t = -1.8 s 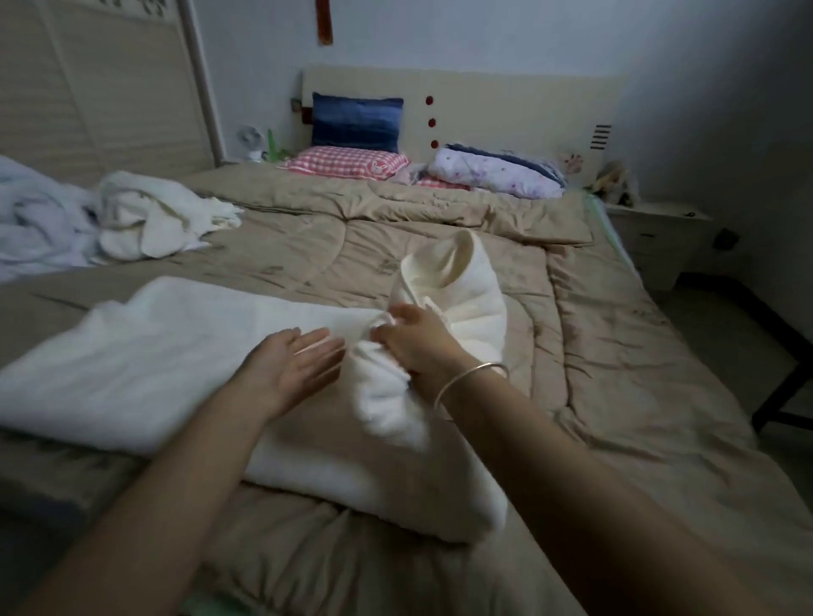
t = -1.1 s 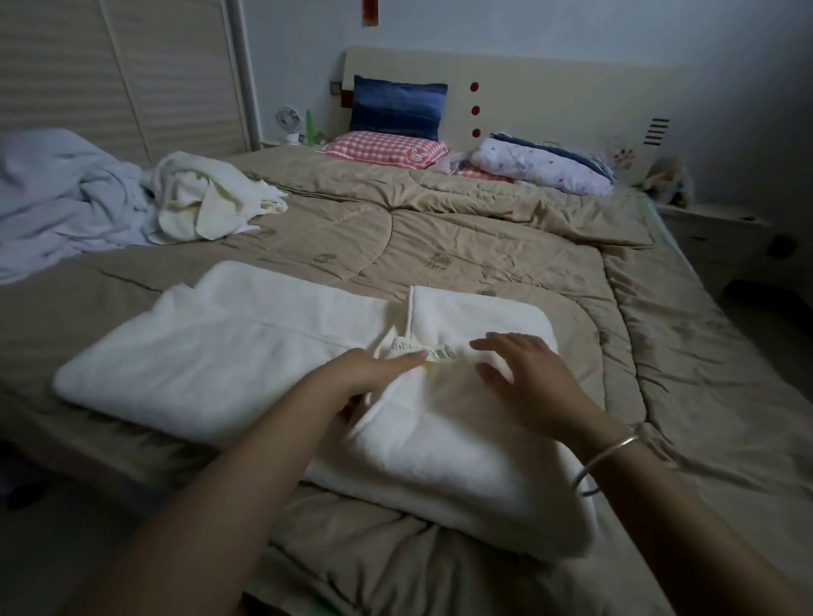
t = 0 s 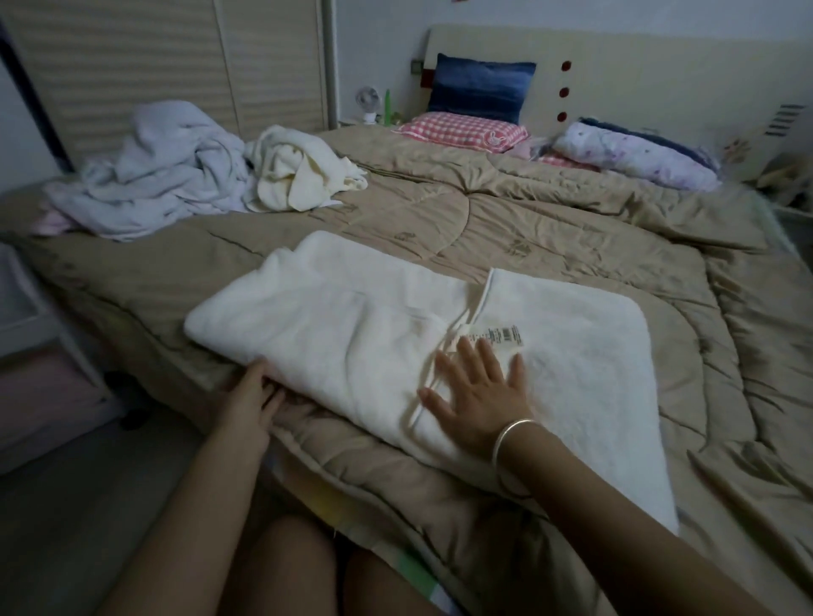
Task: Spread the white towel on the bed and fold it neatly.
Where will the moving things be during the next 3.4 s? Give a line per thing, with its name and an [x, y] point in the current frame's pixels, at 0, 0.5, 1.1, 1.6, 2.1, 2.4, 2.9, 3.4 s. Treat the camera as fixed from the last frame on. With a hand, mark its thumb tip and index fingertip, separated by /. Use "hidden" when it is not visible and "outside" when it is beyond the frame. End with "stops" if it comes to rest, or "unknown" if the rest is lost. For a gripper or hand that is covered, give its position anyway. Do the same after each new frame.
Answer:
white towel with label: [438, 368] [468, 368] [560, 382] [566, 395] [561, 389] [559, 401] [551, 395] [544, 377]
left hand: [272, 355]/[269, 358] [333, 219]/[342, 247] [665, 493]/[647, 424] [596, 356]/[552, 309] [648, 478]/[591, 363] [652, 477]/[592, 361] [485, 372]/[415, 377] [450, 310]/[374, 282]
right hand: [419, 388]/[438, 344] [432, 367]/[443, 341] [653, 340]/[639, 366] [665, 370]/[674, 375] [657, 314]/[665, 302] [583, 319]/[585, 280] [613, 346]/[644, 320] [630, 353]/[609, 384]

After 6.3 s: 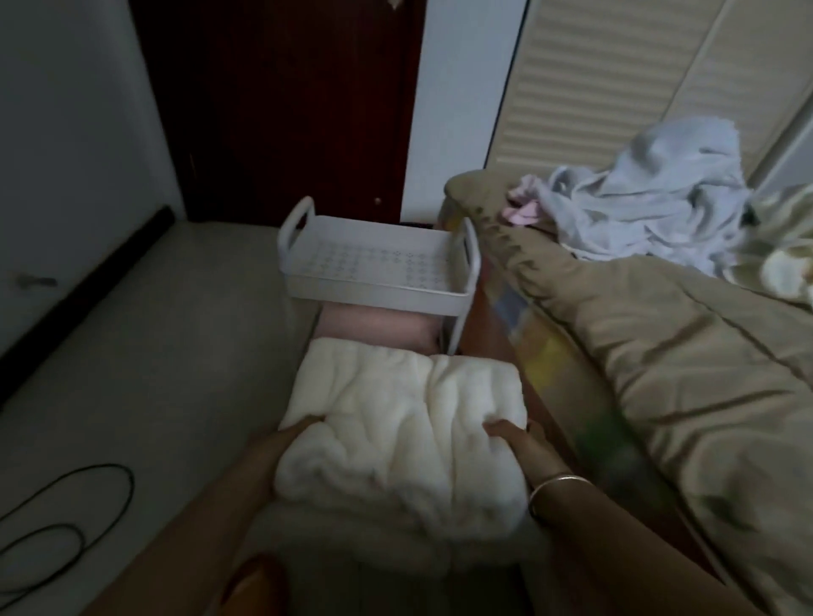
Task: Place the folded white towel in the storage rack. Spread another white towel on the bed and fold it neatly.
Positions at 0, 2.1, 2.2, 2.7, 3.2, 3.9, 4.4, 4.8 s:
white towel with label: [404, 438] [373, 323] [373, 323] [372, 322] [416, 313] stops
cream-white towel: [777, 248] [777, 248] [777, 248] [777, 248] [777, 248] [777, 248] outside outside
left hand: [312, 422]/[301, 435] [335, 355]/[357, 321] [340, 352]/[358, 318] [337, 341]/[350, 334] [527, 238]/[550, 240] [674, 260]/[682, 237] [730, 278]/[734, 258] outside
right hand: [483, 412]/[510, 407] [390, 309]/[393, 292] [367, 317]/[372, 299] [390, 341]/[395, 309] [616, 247]/[592, 235] [788, 274]/outside [790, 279]/[785, 283] outside

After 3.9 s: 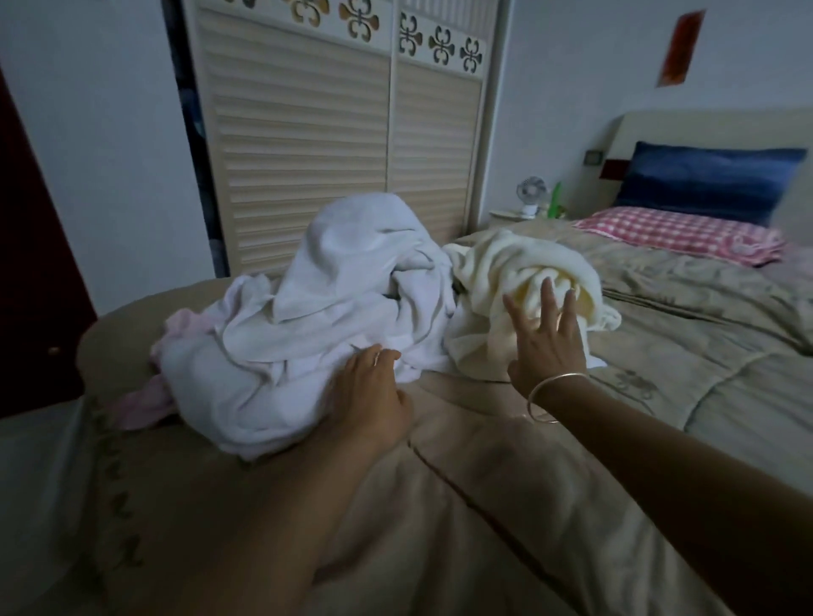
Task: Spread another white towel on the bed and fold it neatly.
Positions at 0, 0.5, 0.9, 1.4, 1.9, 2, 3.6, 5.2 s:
cream-white towel: [523, 302] [540, 317] [737, 470] outside outside outside hidden hidden
left hand: [398, 389]/[397, 349] [459, 412]/[455, 372] outside/[680, 585] unknown
right hand: [515, 356]/[509, 290] [518, 375]/[517, 374] [756, 600]/[741, 608] unknown

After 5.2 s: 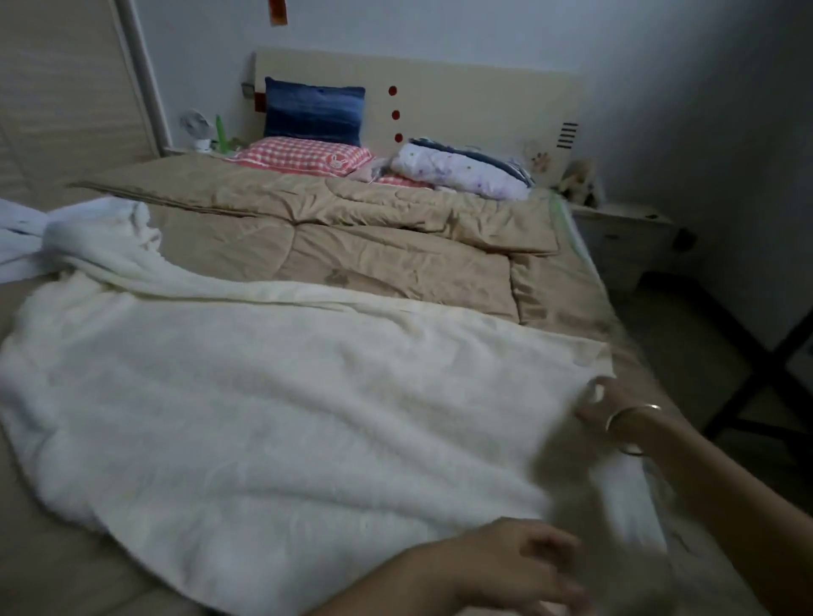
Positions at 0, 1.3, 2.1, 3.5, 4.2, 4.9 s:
cream-white towel: [311, 419] [277, 522] [329, 566] [415, 386] [302, 429] [198, 355]
left hand: [569, 567]/[567, 535] [76, 606]/[78, 609] [176, 545]/[170, 563] [368, 310]/[370, 298] [137, 473]/[156, 467] outside
right hand: [569, 402]/[583, 381] outside outside [546, 349]/[565, 339] [327, 397]/[355, 373] outside/[1, 336]

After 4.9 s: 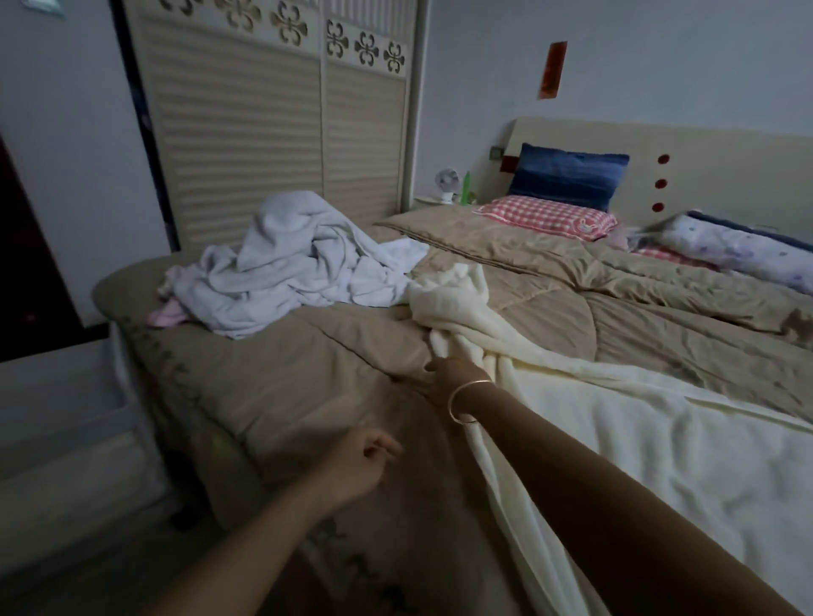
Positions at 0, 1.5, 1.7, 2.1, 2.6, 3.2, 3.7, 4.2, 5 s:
cream-white towel: [622, 445] [556, 401] [510, 373] [422, 320] [377, 363] [415, 372] [431, 403] [455, 425] [592, 522]
left hand: [375, 450]/[399, 454] [451, 311]/[454, 324] unknown

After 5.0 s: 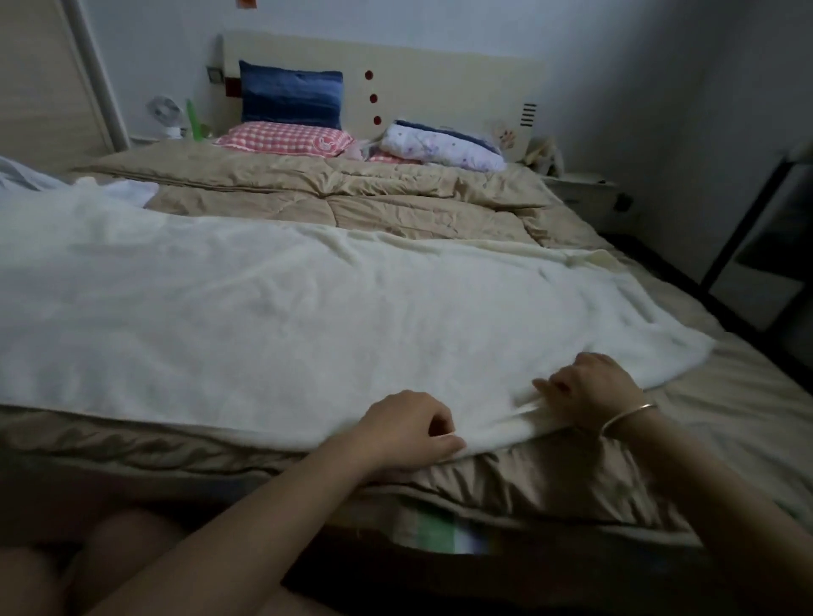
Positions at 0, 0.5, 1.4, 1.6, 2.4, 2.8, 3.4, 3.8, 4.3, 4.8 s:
cream-white towel: [318, 324] [384, 343] [427, 352] [414, 347] [412, 336] [412, 336] [412, 336] [412, 336] [412, 336] [95, 283]
left hand: [464, 441]/[449, 442] [599, 504]/[590, 495] [621, 489]/[621, 498] [605, 474]/[612, 484] [426, 312]/[435, 302] [413, 323]/[403, 321] [89, 305]/[75, 294] outside outside outside
right hand: [531, 372]/[560, 398] [697, 404]/[720, 395] [648, 403]/[635, 382] [703, 445]/[749, 440] [543, 319]/[563, 311] [532, 314]/[552, 306] [220, 265]/[243, 256] outside outside [26, 265]/[15, 255]

